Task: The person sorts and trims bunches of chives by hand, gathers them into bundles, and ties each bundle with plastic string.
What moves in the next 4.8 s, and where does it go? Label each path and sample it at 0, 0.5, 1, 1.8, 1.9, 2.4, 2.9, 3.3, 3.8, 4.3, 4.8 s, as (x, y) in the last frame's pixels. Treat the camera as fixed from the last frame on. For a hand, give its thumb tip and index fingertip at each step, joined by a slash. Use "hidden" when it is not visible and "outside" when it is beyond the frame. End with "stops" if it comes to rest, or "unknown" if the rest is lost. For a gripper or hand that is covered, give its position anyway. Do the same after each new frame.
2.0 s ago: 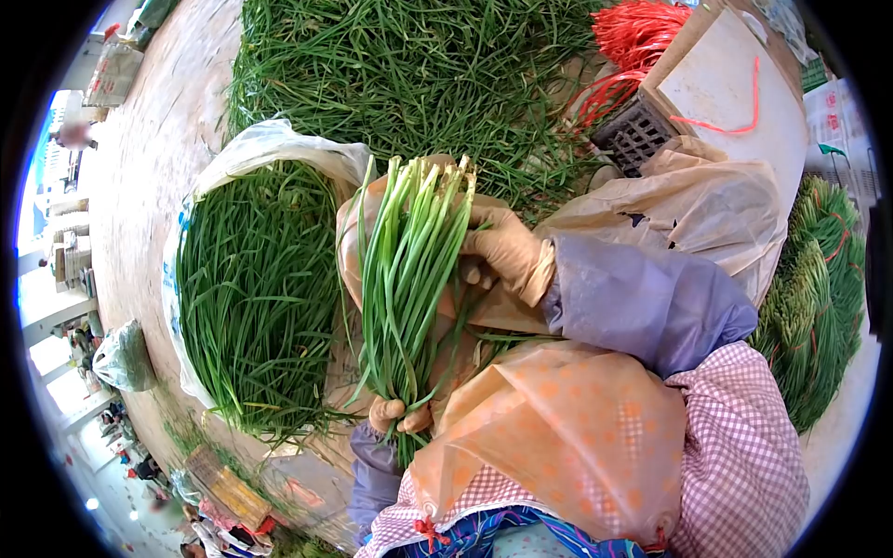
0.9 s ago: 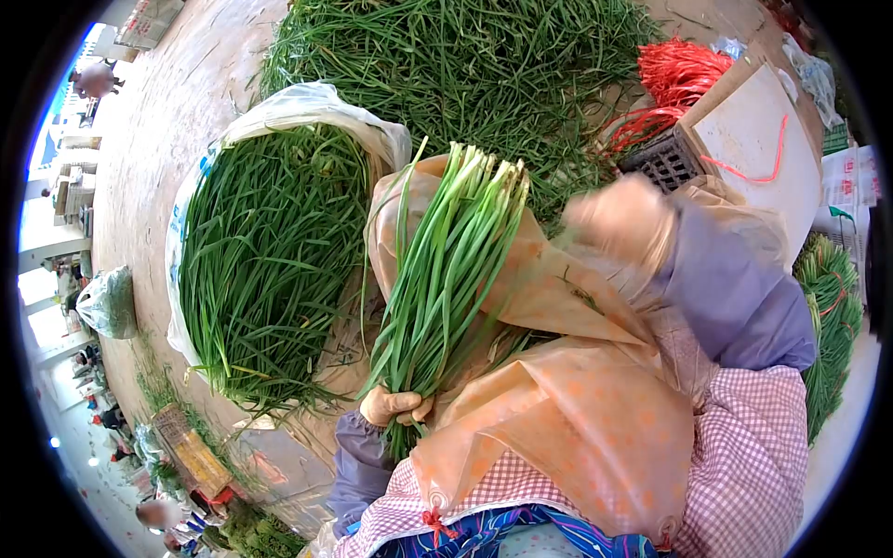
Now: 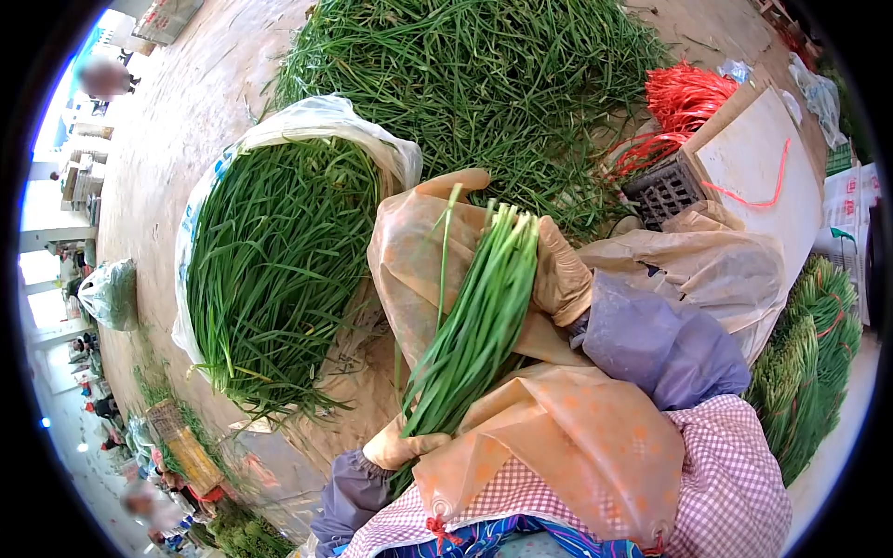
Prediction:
bunch of green chives: (474, 321) (470, 326) (514, 305) (488, 346) (484, 343) (504, 341) (503, 325) (510, 301) (764, 186) (777, 187) hidden
left hand: (449, 442)/(454, 404) (313, 324)/(275, 275) (547, 340)/(490, 236) (482, 341)/(542, 297) (473, 334)/(537, 292) (537, 275)/(563, 269) (554, 248)/(556, 245) (556, 243)/(562, 219) (698, 95)/(673, 59) (551, 227)/(554, 197) (223, 419)/(218, 412)
right hand: (551, 213)/(497, 216) (521, 204)/(472, 212) (518, 205)/(521, 187) (624, 154)/(535, 150) (651, 147)/(568, 128) (539, 176)/(534, 173) (537, 144)/(537, 166) (638, 120)/(628, 106) (650, 236)/(676, 107) (790, 217)/(796, 187) (291, 264)/(245, 261)

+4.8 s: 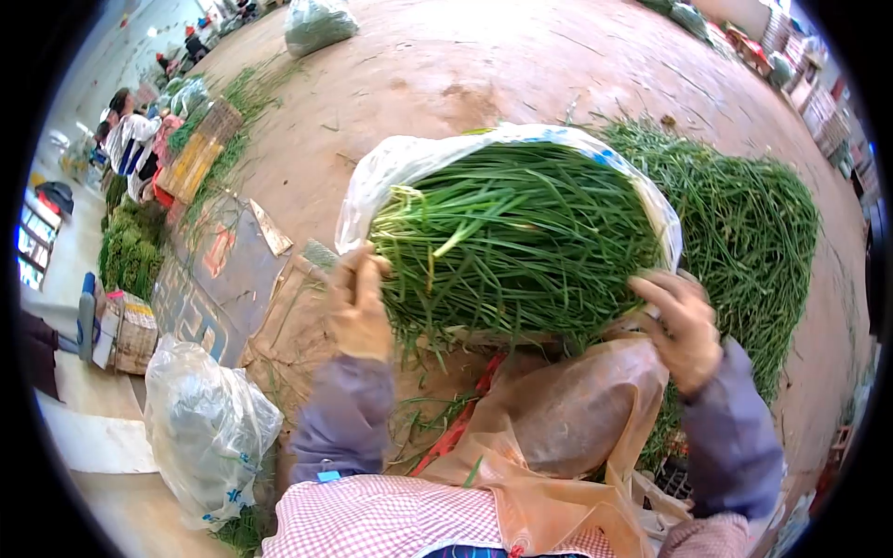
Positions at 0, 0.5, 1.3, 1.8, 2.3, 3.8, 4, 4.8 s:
bunch of green chives: hidden hidden hidden (434, 221) (448, 198) (525, 193) (537, 195) (800, 330)
white plastic bag of chives: (509, 234) (512, 228) (524, 222) (529, 227) (520, 235) stops
left hand: (380, 262)/(381, 248) (374, 215)/(371, 211) (364, 180)/(358, 186) (376, 204)/(379, 203) (332, 257)/(319, 239) (442, 183)/(439, 155) (487, 172)/(482, 143) (496, 186)/(494, 162)
right hand: (650, 324)/(647, 284) (438, 256)/(416, 238) (391, 266)/(367, 213) (402, 267)/(381, 224) (430, 209)/(420, 174) (508, 157)/(519, 134) (546, 149)/(563, 127) unknown

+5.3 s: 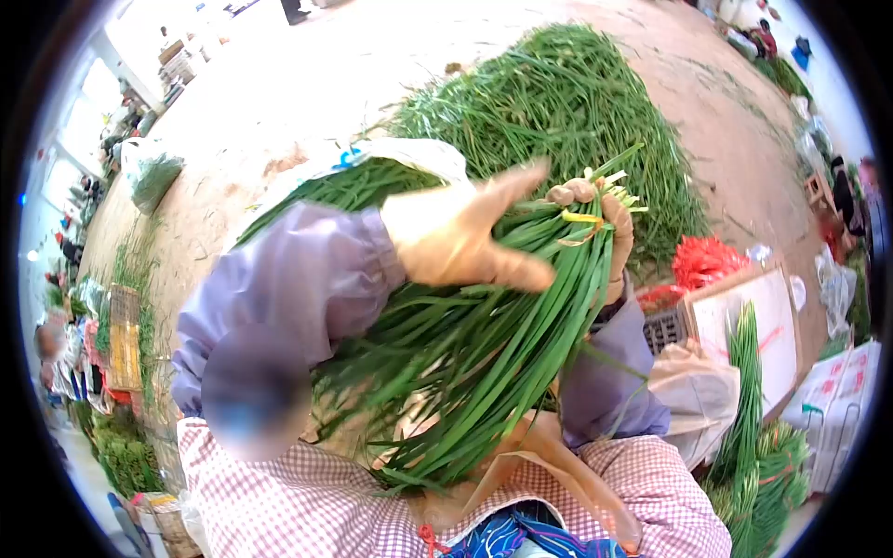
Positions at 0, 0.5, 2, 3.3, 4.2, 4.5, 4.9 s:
bunch of green chives: (509, 328) (544, 356) (534, 281) (508, 219) (489, 280) (468, 304) (446, 336)
left hand: (540, 285)/(537, 181) (533, 297)/(517, 210) (558, 281)/(545, 281) (529, 268)/(529, 267) (449, 366)/(460, 346) (451, 391)/(457, 372) (428, 411)/(436, 390)
right hand: (628, 197)/(601, 192) (631, 251)/(622, 233) (548, 256)/(544, 257) (620, 226)/(611, 232) (791, 303)/(787, 297) (599, 346)/(580, 316) (552, 237)/(537, 238)

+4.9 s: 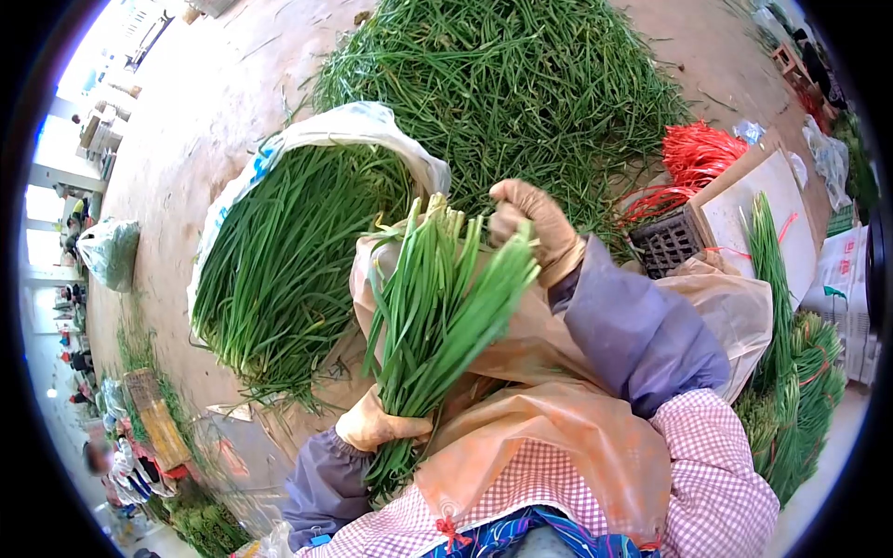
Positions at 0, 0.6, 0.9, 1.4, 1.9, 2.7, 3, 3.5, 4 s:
bunch of green chives: (426, 335) (433, 334) (443, 333) (472, 347) (482, 347) (498, 333) (508, 343) (516, 352) (518, 351)
left hand: (432, 427)/(434, 399) (435, 437)/(442, 408) (435, 437)/(444, 409) (441, 430)/(453, 378) (438, 434)/(446, 381) (454, 413)/(456, 363) (460, 416)/(456, 363) (460, 422)/(457, 364) (445, 421)/(459, 363)
right hand: (516, 180)/(497, 185) (457, 272)/(460, 270) (483, 251)/(471, 236) (487, 274)/(454, 197) (561, 142)/(549, 146) (521, 253)/(525, 244) (618, 140)/(623, 140) (569, 206)/(561, 207) (497, 275)/(493, 279)

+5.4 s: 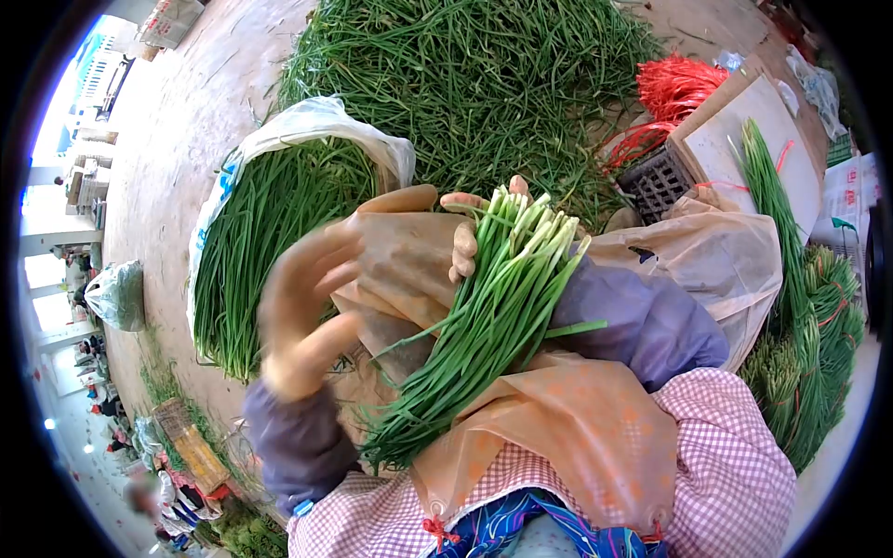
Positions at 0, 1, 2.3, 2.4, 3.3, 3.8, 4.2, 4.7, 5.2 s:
bunch of green chives: (481, 321) (472, 288) (493, 292) (490, 289) (497, 291) (496, 287) (499, 286) (488, 298) (483, 298)
left hand: (377, 349)/(362, 254) (483, 328)/(486, 268) (490, 319)/(497, 267) (482, 301)/(497, 265) (490, 311)/(490, 273) (470, 301)/(486, 270) (479, 303)/(488, 266) (474, 309)/(487, 275) (468, 306)/(485, 271)
right hand: (515, 182)/(449, 200) (580, 232)/(555, 229) (587, 69)/(590, 56) (555, 181)/(558, 162) (516, 138)/(503, 140) (653, 10)/(638, 7) (571, 213)/(540, 201) (567, 231)/(555, 211) (536, 258)/(538, 234)

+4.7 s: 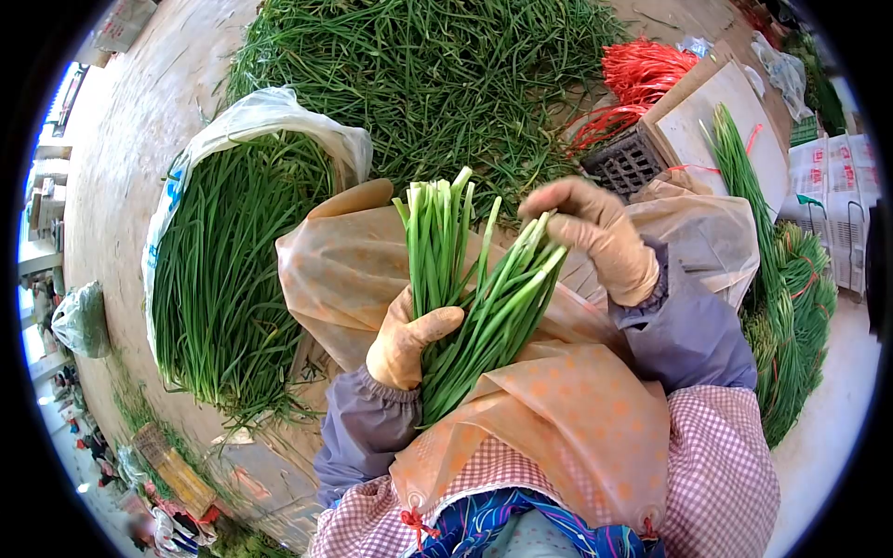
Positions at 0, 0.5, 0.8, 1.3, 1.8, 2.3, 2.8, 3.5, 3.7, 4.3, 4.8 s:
bunch of green chives: (472, 300) (465, 301) (471, 300) (476, 299) (477, 301) (477, 307) (499, 275) (568, 142) (545, 153) (467, 183) (482, 181)
left hand: (457, 313)/(465, 274) (452, 312)/(463, 270) (450, 313)/(469, 271) (457, 310)/(472, 269) (444, 303)/(467, 261) (468, 298)/(463, 257) (476, 332)/(486, 277) (560, 189)/(501, 68) (528, 96)/(525, 80) (381, 107)/(385, 61) (381, 110)/(376, 82)
right hand: (554, 223)/(539, 202) (523, 255)/(525, 229) (483, 196)/(474, 190) (521, 88)/(492, 105) (608, 100)/(554, 96) (549, 251)/(471, 187) (556, 116)/(517, 64) (594, 51)/(607, 22) (531, 88)/(561, 46) (606, 97)/(575, 93) (561, 249)/(567, 219)

